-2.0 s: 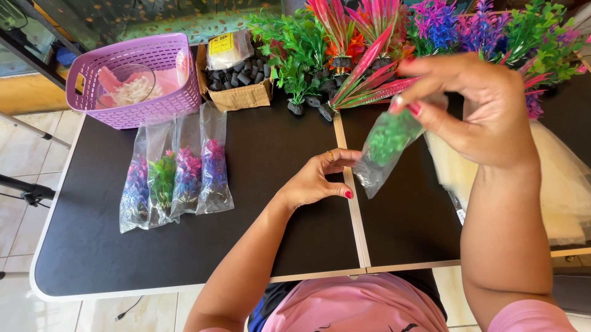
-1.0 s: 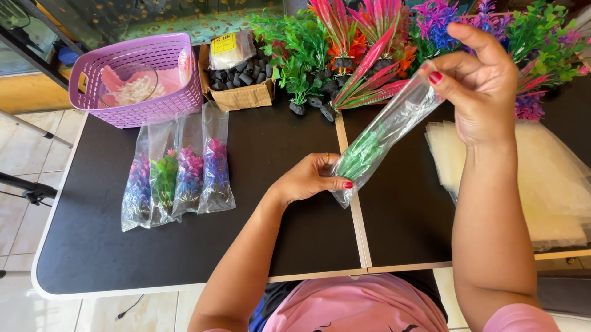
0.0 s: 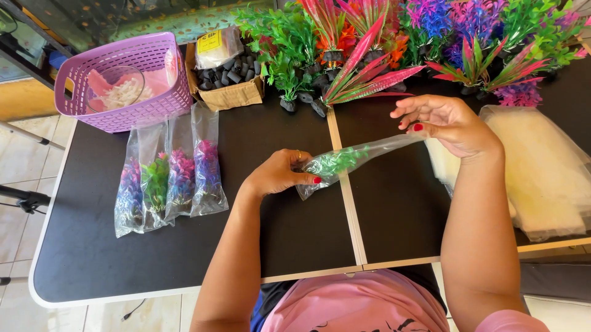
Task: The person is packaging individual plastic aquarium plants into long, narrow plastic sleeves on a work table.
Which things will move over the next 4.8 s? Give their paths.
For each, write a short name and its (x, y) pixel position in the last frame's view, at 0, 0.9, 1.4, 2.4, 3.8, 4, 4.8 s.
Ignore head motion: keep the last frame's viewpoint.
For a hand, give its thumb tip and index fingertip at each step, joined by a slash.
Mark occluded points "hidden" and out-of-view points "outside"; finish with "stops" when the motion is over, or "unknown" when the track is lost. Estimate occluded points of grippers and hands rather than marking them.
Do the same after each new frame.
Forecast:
green plastic plant in clear sleeve: (358, 155) (356, 156) (358, 153) (354, 150) (350, 144) (357, 142) (366, 141)
left hand: (317, 180)/(316, 175) (317, 177)/(320, 176) (318, 177)/(322, 176) (315, 172)/(313, 165) (316, 172)/(311, 163) (319, 174)/(315, 165) (324, 177)/(320, 167)
right hand: (416, 131)/(400, 105) (416, 136)/(401, 115) (409, 108)/(406, 110) (407, 114)/(407, 106) (410, 100)/(403, 94) (411, 95)/(410, 90) (430, 80)/(430, 87)

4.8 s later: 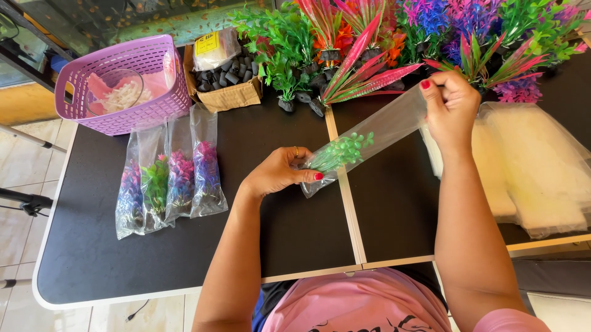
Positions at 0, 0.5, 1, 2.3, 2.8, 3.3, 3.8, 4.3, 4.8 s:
green plastic plant in clear sleeve: (365, 140) (365, 127) (367, 137) (362, 118) (366, 134) (346, 114) (174, 143) (176, 154) (183, 146)
left hand: (322, 176)/(319, 167) (338, 175)/(326, 163) (336, 182)/(329, 169) (331, 170)/(321, 158) (334, 178)/(326, 165) (316, 165)/(307, 160) (179, 188)/(163, 184) (184, 173)/(158, 155) (216, 169)/(189, 153)
right hand: (429, 78)/(428, 85) (365, 113)/(355, 108) (419, 83)/(407, 84) (374, 107)/(363, 97) (422, 80)/(402, 83) (462, 80)/(447, 75) (432, 82)/(421, 82) (414, 90)/(403, 91) (389, 98)/(380, 101)

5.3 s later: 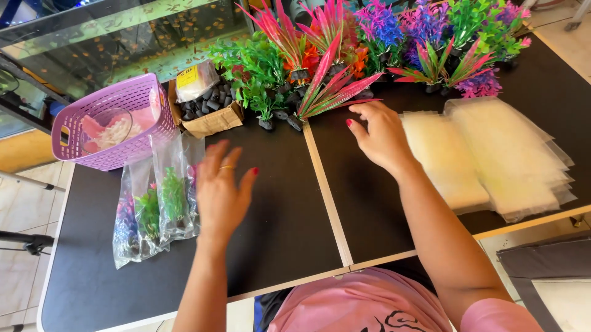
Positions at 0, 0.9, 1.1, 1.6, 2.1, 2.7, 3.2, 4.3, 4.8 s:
clear narrow plastic sleeve: hidden (436, 153) (438, 154) (456, 155) (480, 145) (322, 148) (305, 158) (340, 144) (330, 202)
left hand: (254, 172)/(236, 150) (321, 189)/(319, 171) (320, 190)/(320, 172) (320, 190)/(319, 172) (321, 190)/(322, 173) (302, 155)/(304, 149) (303, 158)/(293, 163) (298, 165)/(290, 157) (307, 163)/(307, 157)
right hand: (354, 121)/(353, 110) (456, 170)/(452, 168) (465, 169)/(457, 165) (503, 155)/(507, 155) (531, 135)/(538, 130) (347, 126)/(342, 118) (303, 174)/(300, 161) (358, 117)/(353, 120) (307, 164)/(311, 161)

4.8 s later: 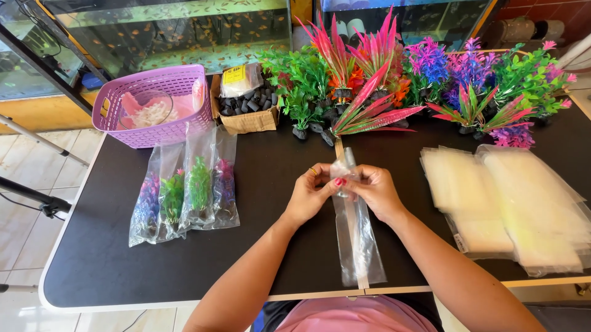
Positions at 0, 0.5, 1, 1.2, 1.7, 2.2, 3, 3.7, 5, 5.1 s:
clear narrow plastic sleeve: (356, 221) (348, 232) (343, 224) (336, 224) (355, 205) (347, 190) (350, 166) (359, 153) (332, 174) (333, 178)
left hand: (341, 179)/(340, 174) (347, 183)/(343, 187) (352, 192)/(348, 189) (349, 190)/(338, 187) (344, 178)/(343, 179) (347, 187)/(340, 185) (345, 184)/(338, 191) (341, 189)/(339, 187) (339, 179)/(328, 180) (342, 183)/(329, 184)
right hand: (339, 180)/(342, 178) (341, 176)/(342, 180) (354, 166)/(356, 176) (350, 170)/(347, 151) (345, 173)/(350, 185) (347, 170)/(346, 154) (347, 171)/(346, 177) (349, 172)/(350, 177) (342, 176)/(341, 166) (347, 172)/(343, 167)

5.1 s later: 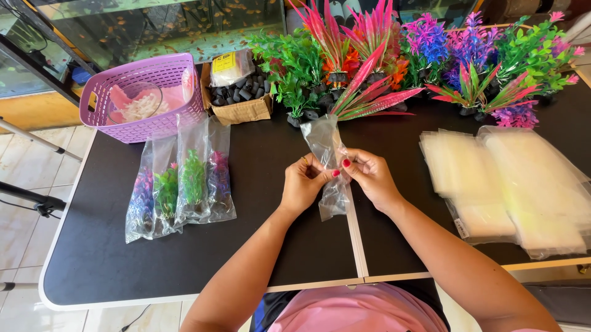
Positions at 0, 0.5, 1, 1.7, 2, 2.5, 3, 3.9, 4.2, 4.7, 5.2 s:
clear narrow plastic sleeve: (329, 167) (327, 178) (340, 203) (332, 207) (342, 218) (333, 216) (331, 204) (325, 201) stops
small spiky pink and green plastic plant: (468, 92) (468, 92) (468, 92) (468, 92) (468, 92) (468, 92) (468, 92) (476, 83) (464, 89) (526, 66) (422, 93)
left hand: (338, 171)/(325, 173) (330, 165)/(326, 163) (335, 167)/(334, 164) (332, 166)/(332, 166) (341, 169)/(339, 166) (344, 173)/(337, 175) (334, 164)/(329, 162) (324, 159)/(322, 164) stops
right hand: (342, 160)/(339, 154) (335, 169)/(337, 163) (339, 164)/(341, 172) (346, 156)/(338, 149) (343, 164)/(346, 167) (344, 162)/(347, 172) (357, 152)/(356, 140) (445, 117)/(482, 95) (457, 110)/(488, 96) (495, 84)/(494, 84) (393, 98)/(388, 97)

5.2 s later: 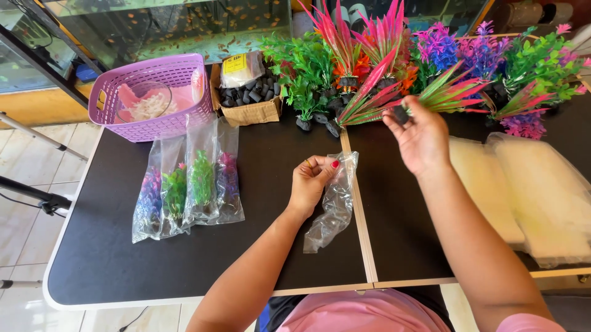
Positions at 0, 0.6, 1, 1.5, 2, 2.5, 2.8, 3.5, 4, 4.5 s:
clear narrow plastic sleeve: (336, 204) (334, 207) (333, 208) (335, 213) (333, 210) (328, 212) (327, 213) (336, 215) (346, 217) (360, 210)
small spiky pink and green plastic plant: (441, 96) (391, 139) (392, 143) (379, 147) (375, 146) (370, 141) (365, 143) (339, 137) stops
right hand: (411, 101)/(406, 99) (359, 150)/(365, 140) (358, 155)/(368, 146) (350, 160)/(356, 151) (348, 158)/(356, 151) (344, 160)/(349, 154) (344, 160)/(343, 152) (340, 168)/(351, 146) (342, 165)/(346, 164) (348, 156)/(351, 158)

